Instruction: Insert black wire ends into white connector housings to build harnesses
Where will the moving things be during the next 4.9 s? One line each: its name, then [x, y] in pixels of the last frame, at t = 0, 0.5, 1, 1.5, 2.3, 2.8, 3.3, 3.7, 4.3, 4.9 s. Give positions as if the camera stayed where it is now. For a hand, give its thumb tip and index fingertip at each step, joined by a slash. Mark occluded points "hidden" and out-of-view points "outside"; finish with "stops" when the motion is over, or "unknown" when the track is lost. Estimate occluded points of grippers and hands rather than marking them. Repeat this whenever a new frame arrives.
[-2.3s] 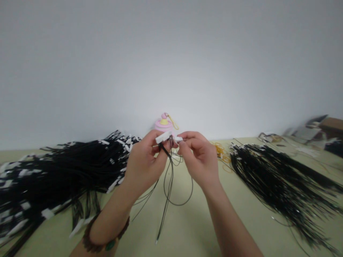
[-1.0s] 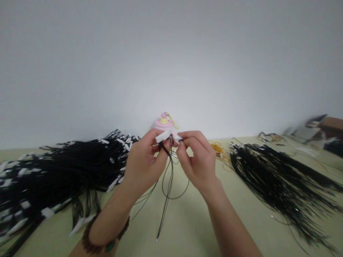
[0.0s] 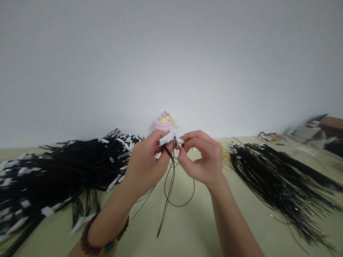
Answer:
black wire harness with white connectors: [171, 153] [173, 154] [171, 153] [172, 154] [169, 150] [170, 150] [144, 141] [146, 142] [148, 143] [163, 147]
left hand: [172, 144]/[174, 145] [171, 144]/[174, 146] [168, 142]/[171, 143] [170, 145]/[172, 146] [167, 140]/[169, 139] [168, 140]/[169, 140] [141, 122]/[141, 122] [149, 129]/[147, 125] [152, 125]/[146, 124] [173, 137]/[168, 138]
right hand: [183, 149]/[184, 155] [184, 146]/[184, 153] [183, 146]/[183, 149] [184, 146]/[182, 150] [181, 145]/[178, 147] [181, 145]/[179, 148] [178, 150]/[179, 152] [183, 133]/[186, 137] [191, 140]/[194, 128] [176, 141]/[176, 133]

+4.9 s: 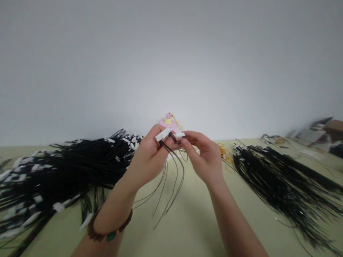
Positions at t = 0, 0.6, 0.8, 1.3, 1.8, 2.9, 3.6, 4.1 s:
black wire harness with white connectors: [170, 147] [170, 152] [170, 152] [171, 154] [169, 151] [166, 144] stops
left hand: [180, 137]/[175, 138] [178, 141]/[178, 142] [180, 140]/[179, 148] [180, 146]/[180, 156] [174, 139]/[177, 141] [168, 130]/[170, 130] [164, 129]/[165, 130] [164, 130]/[169, 131]
right hand: [182, 142]/[182, 133] [186, 142]/[186, 135] [186, 142]/[185, 136] [185, 148]/[182, 142] [194, 149]/[194, 148] [164, 157]/[162, 161] [181, 163]/[177, 157] [300, 125]/[283, 123]

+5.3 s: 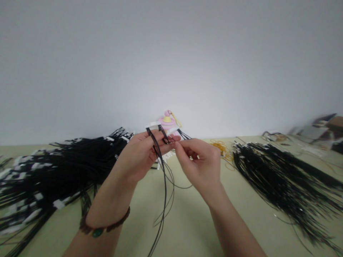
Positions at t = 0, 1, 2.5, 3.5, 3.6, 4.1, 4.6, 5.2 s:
black wire harness with white connectors: [163, 144] [163, 144] [169, 145] [151, 137] [153, 137] [157, 141] [156, 138] [163, 143]
left hand: [168, 133]/[174, 134] [168, 133]/[174, 133] [176, 136]/[176, 139] [149, 125]/[153, 128] [150, 125]/[155, 128] [162, 129]/[164, 129] [154, 124]/[158, 127] [170, 131]/[169, 134]
right hand: [178, 145]/[174, 151] [178, 145]/[174, 148] [183, 141]/[179, 147] [185, 148]/[183, 149] [187, 147]/[189, 148] [197, 139]/[200, 137] [190, 142]/[197, 135] [166, 149]/[162, 153]

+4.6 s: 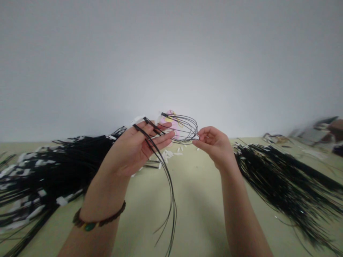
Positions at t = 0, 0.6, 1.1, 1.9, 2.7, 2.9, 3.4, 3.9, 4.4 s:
black wire harness with white connectors: [159, 137] [165, 141] [162, 140] [162, 140] [164, 144] [164, 144] [165, 144] [166, 144] [169, 144]
left hand: [157, 123]/[160, 126] [172, 130]/[171, 133] [164, 128]/[161, 131] [161, 130]/[161, 132] [173, 135]/[170, 137] [173, 136]/[170, 137] [175, 135]/[169, 136] [175, 134]/[171, 136] [176, 133]/[175, 138]
right hand: [192, 142]/[199, 135] [168, 148]/[164, 152] [186, 152]/[185, 140] [256, 122]/[251, 126] [179, 144]/[174, 147] [180, 143]/[175, 148] [181, 142]/[177, 148] [181, 142]/[177, 147] [184, 138]/[181, 148]

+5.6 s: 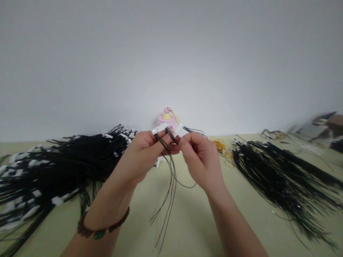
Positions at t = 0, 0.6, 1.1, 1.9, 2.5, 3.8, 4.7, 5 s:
black wire harness with white connectors: [169, 144] [167, 143] [158, 135] [159, 134] [163, 137] [161, 136] stops
left hand: [181, 137]/[181, 137] [173, 131]/[173, 134] [158, 123]/[168, 128] [156, 120]/[161, 125] [170, 126]/[171, 130] [167, 126]/[167, 125] [157, 121]/[160, 128] [163, 124]/[168, 128]
right hand: [182, 142]/[184, 154] [178, 139]/[176, 145] [194, 137]/[192, 143] [204, 129]/[204, 134] [161, 153]/[157, 154] [170, 154]/[168, 160] [231, 125]/[224, 129] [178, 142]/[175, 148]

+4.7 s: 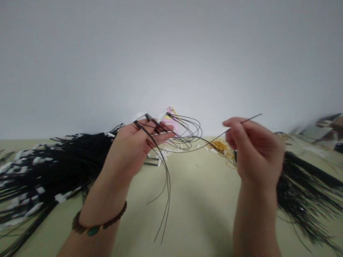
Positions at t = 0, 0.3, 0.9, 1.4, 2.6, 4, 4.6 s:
black wire harness with white connectors: [160, 134] [161, 136] [163, 138] stops
left hand: [158, 120]/[161, 127] [164, 123]/[169, 127] [170, 130]/[172, 132] [171, 134]/[172, 133] [174, 134]/[173, 133] [175, 131]/[173, 131] [172, 134]/[171, 133]
right hand: [232, 124]/[226, 129] [179, 141]/[176, 147] [178, 142]/[176, 150] [178, 142]/[178, 151] [179, 141]/[182, 149] [183, 138]/[183, 146] [181, 137]/[180, 147]

